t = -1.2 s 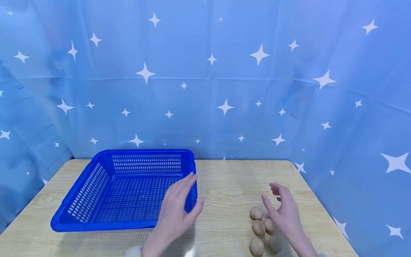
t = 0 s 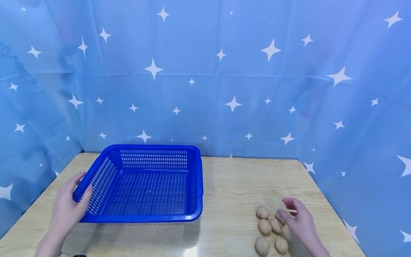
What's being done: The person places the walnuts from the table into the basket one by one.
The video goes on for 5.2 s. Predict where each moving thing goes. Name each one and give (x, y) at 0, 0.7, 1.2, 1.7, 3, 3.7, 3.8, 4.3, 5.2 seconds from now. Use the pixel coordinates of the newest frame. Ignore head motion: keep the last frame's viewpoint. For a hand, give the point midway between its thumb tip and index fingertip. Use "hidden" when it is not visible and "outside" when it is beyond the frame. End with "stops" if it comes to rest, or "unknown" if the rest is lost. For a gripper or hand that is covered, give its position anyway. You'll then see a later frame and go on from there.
blue plastic basket: (143, 183) (142, 184) (142, 184) (140, 184) (169, 191) (180, 195) (181, 196) (184, 198) (185, 200)
walnut: (281, 216) (281, 216) (281, 215) (278, 217) (277, 206) (258, 187) (253, 184) (226, 170) (177, 177)
left hand: (92, 179) (88, 177) (93, 175) (91, 177) (120, 180) (128, 185) (129, 185) (133, 185) (135, 185)
right hand: (286, 206) (284, 210) (284, 213) (282, 215) (280, 206) (261, 185) (256, 182) (228, 170) (179, 177)

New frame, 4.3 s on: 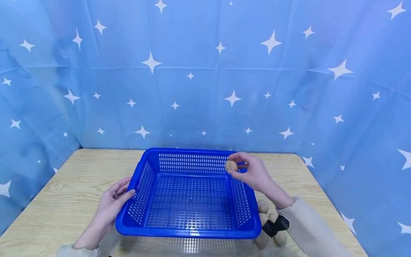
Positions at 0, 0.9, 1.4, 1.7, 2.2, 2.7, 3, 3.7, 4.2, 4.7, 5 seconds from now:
walnut: (231, 166) (181, 173) (175, 175) stops
right hand: (233, 166) (183, 174) (176, 177) (175, 178) (176, 166) (193, 156) (211, 158) (256, 175) (267, 190) (264, 202) (266, 203)

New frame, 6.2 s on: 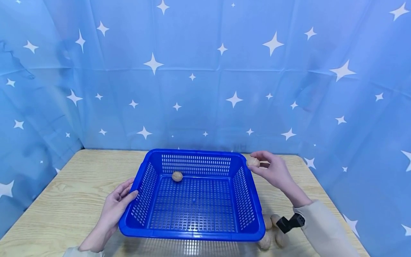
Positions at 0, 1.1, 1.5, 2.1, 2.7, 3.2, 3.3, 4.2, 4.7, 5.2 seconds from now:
walnut: (253, 163) (205, 166) (197, 171) (193, 178) stops
right hand: (255, 162) (206, 166) (199, 172) (195, 178) (195, 179) (202, 166) (206, 164) (263, 175) (276, 197) (278, 215)

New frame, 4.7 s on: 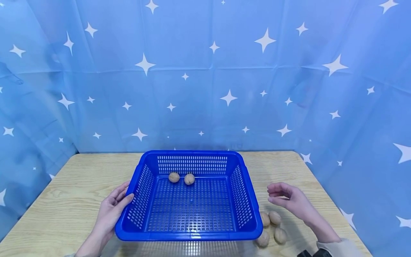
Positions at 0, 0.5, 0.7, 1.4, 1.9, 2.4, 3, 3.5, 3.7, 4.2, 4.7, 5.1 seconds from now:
walnut: (274, 218) (274, 218) (274, 217) (276, 203) (268, 179) (248, 169) (222, 165) (199, 165) (191, 167) (174, 175) (161, 186) (157, 190)
right hand: (273, 194) (276, 212) (277, 215) (279, 201) (272, 178) (251, 169) (224, 164) (202, 165) (193, 167) (177, 174) (163, 187) (160, 191)

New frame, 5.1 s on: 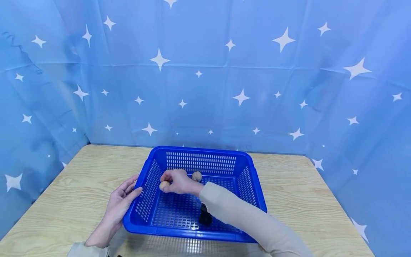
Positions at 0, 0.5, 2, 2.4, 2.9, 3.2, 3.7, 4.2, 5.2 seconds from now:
walnut: (273, 224) (273, 224) (273, 224) (273, 224) (273, 224) (273, 224) (273, 224) (272, 223) (281, 207)
right hand: (167, 187) (168, 190) (210, 162) (235, 165) (260, 177) (274, 186) (279, 207) (273, 219) (284, 206)

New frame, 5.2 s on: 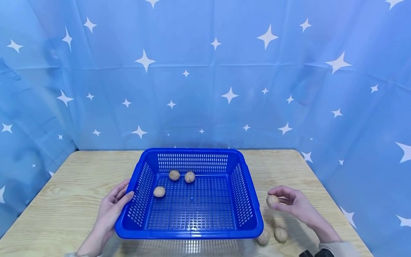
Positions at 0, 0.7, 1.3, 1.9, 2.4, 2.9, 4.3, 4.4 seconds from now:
walnut: (272, 201) (266, 176) (243, 164) (216, 163) (192, 169) (178, 176) (178, 192) (178, 192)
right hand: (276, 200) (270, 175) (245, 162) (218, 162) (193, 170) (179, 178) (177, 188) (178, 184)

